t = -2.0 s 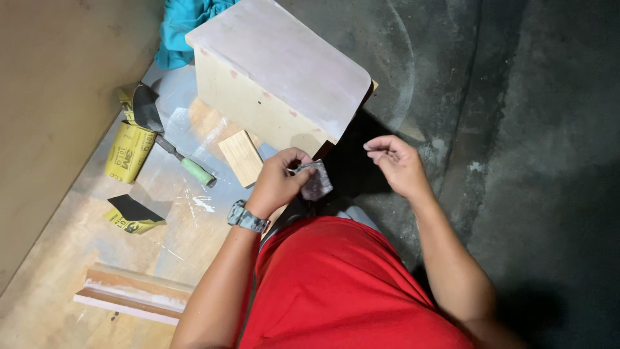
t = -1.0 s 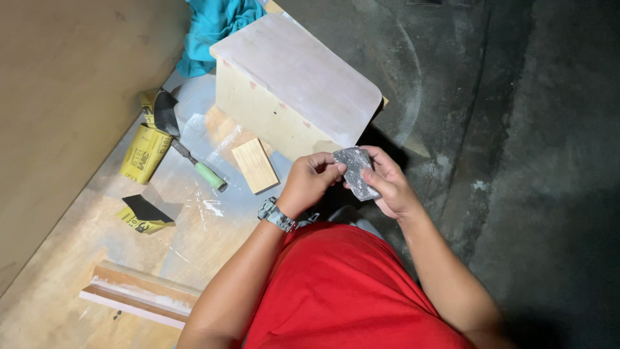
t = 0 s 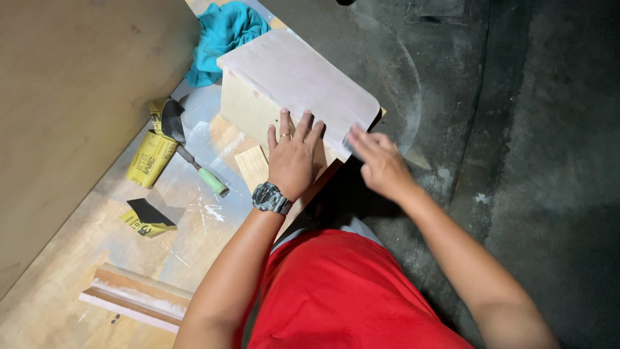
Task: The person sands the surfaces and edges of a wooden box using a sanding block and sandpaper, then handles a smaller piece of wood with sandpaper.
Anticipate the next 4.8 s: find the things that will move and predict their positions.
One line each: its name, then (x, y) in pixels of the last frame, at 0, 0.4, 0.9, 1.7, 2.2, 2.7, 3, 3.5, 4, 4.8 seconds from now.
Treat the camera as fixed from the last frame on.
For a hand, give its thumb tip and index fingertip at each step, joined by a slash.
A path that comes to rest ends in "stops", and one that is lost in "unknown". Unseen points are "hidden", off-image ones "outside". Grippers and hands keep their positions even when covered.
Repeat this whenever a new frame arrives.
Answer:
folded gray sandpaper piece: (353, 144) (358, 145) (347, 154) (360, 138) (368, 128) (353, 144) (354, 140) (360, 125) (343, 136) (342, 122)
left hand: (320, 166)/(319, 122) (322, 169)/(320, 122) (332, 169)/(321, 123) (332, 169)/(319, 124) (327, 143)/(272, 106) (305, 126)/(262, 98) (307, 126)/(267, 104) (342, 172)/(296, 120) (336, 155)/(318, 127) (329, 162)/(313, 128)
right hand: (368, 164)/(347, 137) (372, 158)/(352, 135) (364, 167)/(342, 144) (379, 149)/(354, 135) (383, 147)/(366, 125) (375, 161)/(350, 149) (375, 164)/(350, 146) (382, 145)/(354, 127) (364, 155)/(339, 148) (362, 138)/(336, 130)

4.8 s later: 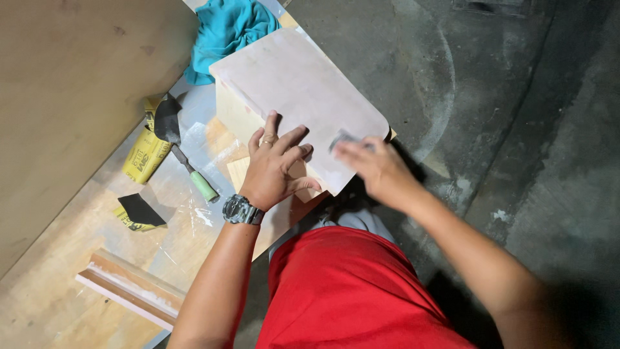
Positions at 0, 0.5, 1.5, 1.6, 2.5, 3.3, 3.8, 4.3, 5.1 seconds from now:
folded gray sandpaper piece: (344, 143) (353, 128) (346, 148) (341, 161) (341, 161) (326, 149) (334, 161) (331, 155) (310, 135)
left hand: (321, 191)/(309, 149) (324, 190)/(317, 163) (324, 188)/(316, 178) (307, 169)/(305, 148) (329, 196)/(284, 135) (329, 195)/(295, 132) (329, 196)/(293, 132) (332, 193)/(282, 136) (330, 191)/(283, 135)
right hand: (364, 164)/(336, 153) (373, 150)/(346, 136) (367, 172)/(338, 158) (367, 181)/(335, 170) (372, 185)/(335, 173) (354, 170)/(319, 160) (361, 182)/(326, 172) (345, 180)/(324, 165) (322, 155)/(302, 144)

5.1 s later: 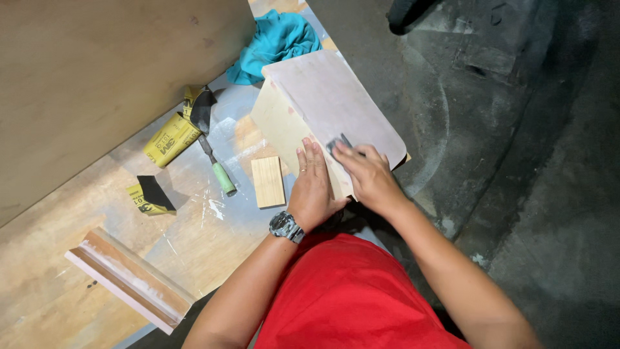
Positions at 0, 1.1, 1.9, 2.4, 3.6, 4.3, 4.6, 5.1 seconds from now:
folded gray sandpaper piece: (339, 146) (357, 178) (345, 164) (348, 168) (339, 148) (354, 179) (334, 137) (328, 126)
right hand: (347, 166)/(331, 153) (367, 200)/(350, 185) (353, 184)/(337, 172) (355, 188)/(341, 175) (346, 165)/(332, 156) (363, 200)/(347, 187) (343, 153)/(329, 140) (335, 142)/(322, 128)

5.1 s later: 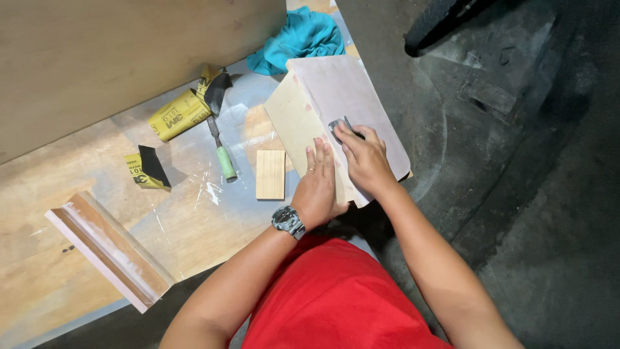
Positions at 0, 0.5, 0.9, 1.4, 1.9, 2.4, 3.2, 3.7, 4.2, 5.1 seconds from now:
folded gray sandpaper piece: (341, 129) (329, 108) (326, 113) (322, 104) (326, 104) (332, 106) (317, 96) (320, 111) (326, 120) (325, 119)
left hand: (345, 205)/(326, 146) (345, 205)/(325, 145) (344, 203)/(326, 146) (344, 203)/(326, 147) (336, 205)/(355, 168) (338, 206)/(355, 167) (339, 205)/(354, 169) (338, 206)/(348, 174) stops
right hand: (346, 146)/(335, 131) (335, 124)/(322, 110) (333, 129)/(320, 115) (328, 120)/(316, 104) (329, 122)/(320, 103) (333, 125)/(323, 109) (324, 112)/(319, 96) (329, 128)/(321, 117) (335, 138)/(327, 123) (326, 133)/(323, 116)

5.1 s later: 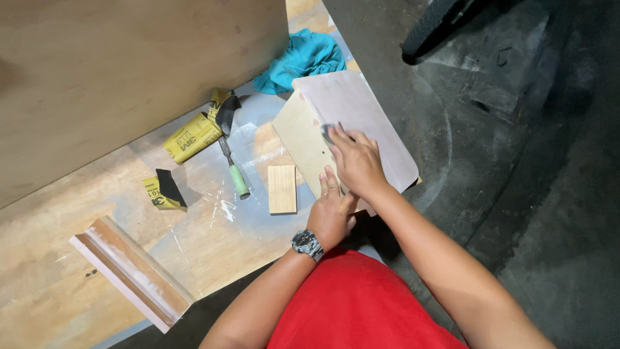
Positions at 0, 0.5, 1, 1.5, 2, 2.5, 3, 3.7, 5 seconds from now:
folded gray sandpaper piece: (331, 134) (336, 143) (332, 138) (332, 125) (340, 115) (340, 119) (336, 136) (327, 109) (307, 103)
left hand: (351, 216)/(355, 188) (351, 216)/(354, 189) (351, 216)/(351, 192) (351, 216)/(361, 182) (354, 217)/(363, 181) (362, 212)/(360, 177) (362, 215)/(359, 175) (360, 214)/(361, 178) (363, 211)/(362, 186)
right hand: (333, 147)/(328, 131) (340, 155)/(334, 141) (334, 149)/(328, 136) (335, 134)/(329, 121) (340, 124)/(338, 111) (341, 128)/(337, 118) (339, 149)/(330, 136) (330, 118)/(325, 104) (309, 124)/(304, 103)

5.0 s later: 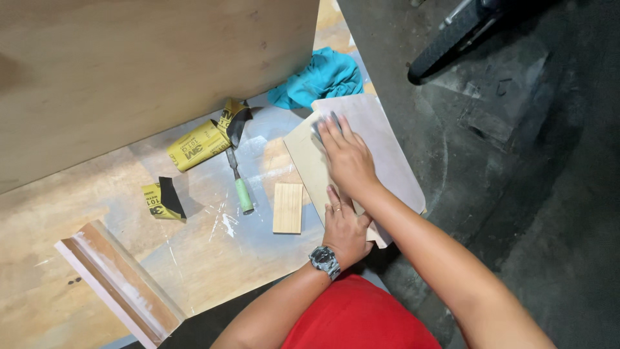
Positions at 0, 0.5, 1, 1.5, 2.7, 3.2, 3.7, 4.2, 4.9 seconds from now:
folded gray sandpaper piece: (324, 126) (318, 115) (341, 159) (342, 154) (344, 149) (334, 127) (346, 112) (342, 100) (322, 130)
left hand: (367, 238)/(370, 213) (368, 237)/(371, 210) (375, 243)/(362, 193) (371, 242)/(375, 206) (366, 241)/(370, 212) (367, 233)/(370, 210) (367, 231)/(374, 205) (367, 232)/(373, 209) (364, 234)/(356, 225)
right hand: (323, 147)/(320, 125) (318, 136)/(316, 111) (343, 179)/(339, 156) (347, 172)/(340, 151) (349, 166)/(339, 145) (337, 142)/(329, 121) (347, 120)/(343, 106) (343, 109)/(339, 95) (324, 146)/(322, 127)

